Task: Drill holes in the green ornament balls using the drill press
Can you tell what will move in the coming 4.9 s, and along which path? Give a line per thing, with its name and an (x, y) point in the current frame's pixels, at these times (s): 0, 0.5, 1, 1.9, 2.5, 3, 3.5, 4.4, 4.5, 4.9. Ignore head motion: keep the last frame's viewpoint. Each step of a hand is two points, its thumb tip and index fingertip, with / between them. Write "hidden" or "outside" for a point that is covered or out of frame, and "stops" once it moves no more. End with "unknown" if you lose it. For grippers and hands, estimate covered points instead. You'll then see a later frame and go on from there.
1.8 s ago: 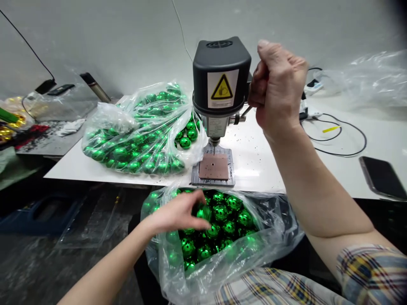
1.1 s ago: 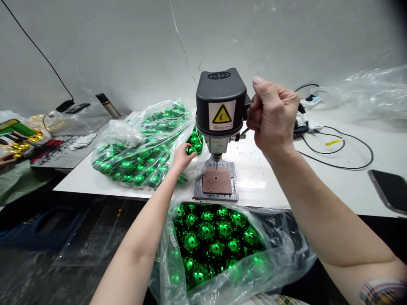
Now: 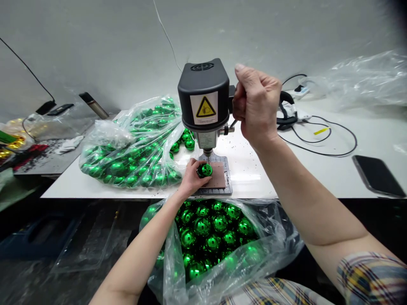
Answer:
drill press feed lever: (236, 121) (236, 121) (236, 121) (233, 131) (234, 130) (235, 120) (232, 120) (236, 120) stops
green ornament ball: hidden hidden hidden hidden hidden hidden (190, 144) (199, 167) (202, 167) (207, 169)
left hand: (210, 177)/(208, 163) (205, 171)/(196, 160) (212, 176)/(205, 162) (217, 176)/(209, 162) (217, 176)/(206, 166) (206, 290)/(203, 248) (192, 148)/(195, 141) (203, 171)/(196, 162) (206, 171)/(200, 161) (213, 176)/(206, 163)
right hand: (238, 47)/(242, 99) (252, 32)/(241, 97) (249, 29)/(241, 94) (239, 120)/(241, 152) (236, 120)/(240, 148) (235, 57)/(239, 92) (231, 60)/(237, 96) (236, 54)/(240, 93) (238, 51)/(240, 92) (239, 45)/(240, 90)

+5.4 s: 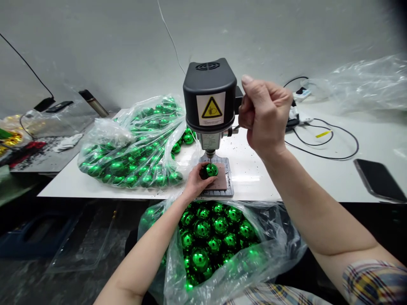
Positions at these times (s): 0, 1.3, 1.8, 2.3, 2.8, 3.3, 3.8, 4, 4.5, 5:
drill press feed lever: (240, 126) (242, 124) (238, 124) (242, 120) (246, 125) (250, 127) (250, 127) (246, 126) stops
green ornament ball: hidden hidden (189, 139) (187, 141) (191, 155) (196, 173) (203, 198) (198, 196) (189, 191) (191, 173)
left hand: (217, 177)/(210, 164) (226, 273)/(224, 242) (188, 145)/(193, 143) (191, 142)/(189, 138) (221, 221)/(221, 203) (212, 233)/(225, 213) (198, 200)/(201, 186) (192, 192)/(199, 184) (184, 185)/(192, 187) (186, 169)/(191, 169)
right hand: (245, 72)/(246, 114) (251, 53)/(247, 97) (243, 67)/(244, 103) (242, 66)/(244, 104) (263, 49)/(245, 105) (279, 36)/(248, 103) (272, 51)/(249, 106) (265, 48)/(246, 105) (262, 54)/(243, 103) (250, 46)/(246, 100)

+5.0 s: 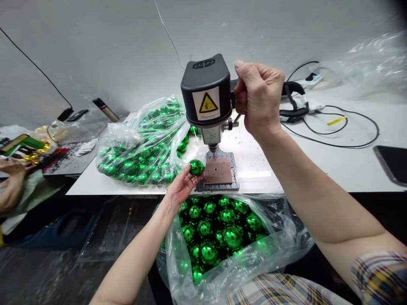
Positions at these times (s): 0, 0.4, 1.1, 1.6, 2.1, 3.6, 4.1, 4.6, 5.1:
green ornament ball: (196, 168) (208, 167) (212, 163) (216, 166) (216, 165) hidden hidden hidden hidden
green ornament ball: hidden hidden hidden hidden hidden hidden (188, 141) (201, 165) (212, 165)
left hand: (191, 165)/(196, 165) (210, 169)/(203, 162) (218, 167)/(209, 158) (223, 170)/(214, 159) (222, 171)/(214, 159) (204, 169)/(204, 174) (193, 143)/(191, 137) (206, 167)/(199, 158) (215, 168)/(209, 158)
right hand: (236, 42)/(240, 93) (242, 38)/(240, 92) (232, 46)/(237, 79) (231, 42)/(237, 81) (235, 96)/(245, 129) (235, 57)/(238, 96) (232, 61)/(238, 98) (238, 51)/(239, 97) (242, 50)/(239, 98)

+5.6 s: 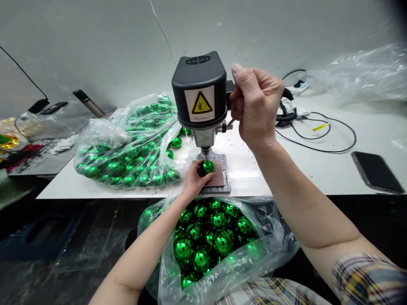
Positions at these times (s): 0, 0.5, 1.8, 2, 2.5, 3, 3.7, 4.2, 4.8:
drill press feed lever: (233, 120) (231, 130) (230, 119) (231, 117) (234, 119) (235, 118) (236, 118) (234, 121) (230, 129)
green ornament ball: hidden hidden hidden (181, 134) (193, 163) (204, 177) (203, 166) (208, 169) (209, 168)
left hand: (214, 173)/(207, 161) (214, 174)/(207, 161) (185, 153)/(190, 149) (184, 145)/(187, 140) (194, 165)/(190, 156) (205, 183)/(201, 170) (207, 171)/(200, 160) (214, 174)/(207, 161) (215, 173)/(206, 162)
right hand: (238, 49)/(236, 100) (234, 121)/(237, 150) (229, 56)/(233, 96) (229, 56)/(233, 97) (232, 51)/(233, 96) (233, 47)/(235, 96) (232, 49)/(236, 97) (233, 57)/(236, 100) (233, 123)/(241, 152)

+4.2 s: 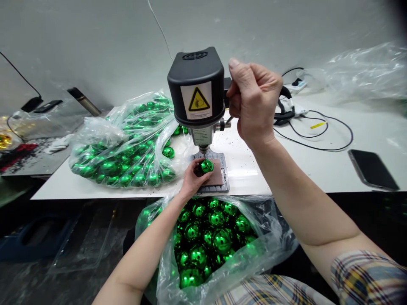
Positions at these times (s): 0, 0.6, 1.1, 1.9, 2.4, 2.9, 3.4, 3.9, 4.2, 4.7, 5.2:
drill press feed lever: (231, 118) (227, 127) (230, 132) (229, 119) (229, 119) (230, 119) (230, 119) (230, 122) (228, 125) (229, 131) (231, 120)
green ornament ball: hidden hidden hidden hidden (174, 144) (185, 162) (201, 164) (206, 167) (206, 168) (206, 167) (203, 168)
left hand: (212, 173)/(205, 160) (213, 172)/(204, 161) (213, 172)/(204, 161) (202, 213)/(199, 213) (180, 148)/(176, 141) (184, 159)/(183, 156) (205, 168)/(198, 160) (210, 174)/(203, 164) (210, 173)/(203, 163) (210, 174)/(203, 164) (207, 172)/(198, 164)
right hand: (230, 50)/(234, 97) (230, 120)/(238, 150) (226, 145)/(242, 163) (232, 67)/(232, 106) (230, 72)/(230, 105) (232, 67)/(232, 105) (232, 66)/(234, 105) (233, 72)/(234, 109) (231, 100)/(235, 134) (226, 141)/(239, 161) (232, 68)/(231, 98)

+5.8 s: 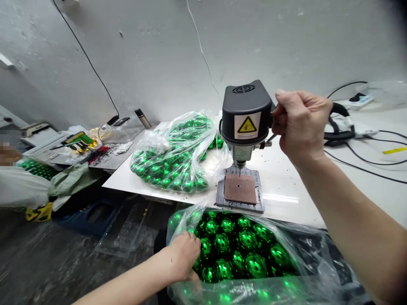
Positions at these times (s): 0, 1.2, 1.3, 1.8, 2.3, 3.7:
drill press feed lever: (273, 136) (271, 138) (270, 138) (274, 136) (276, 136) (273, 148)
green ornament ball: hidden hidden hidden (219, 175) (234, 177) (239, 181)
left hand: (200, 288)/(193, 258) (207, 162)/(209, 161) (208, 161)/(211, 158) (217, 171)/(218, 169) (237, 182)/(231, 170) (245, 188)/(238, 173)

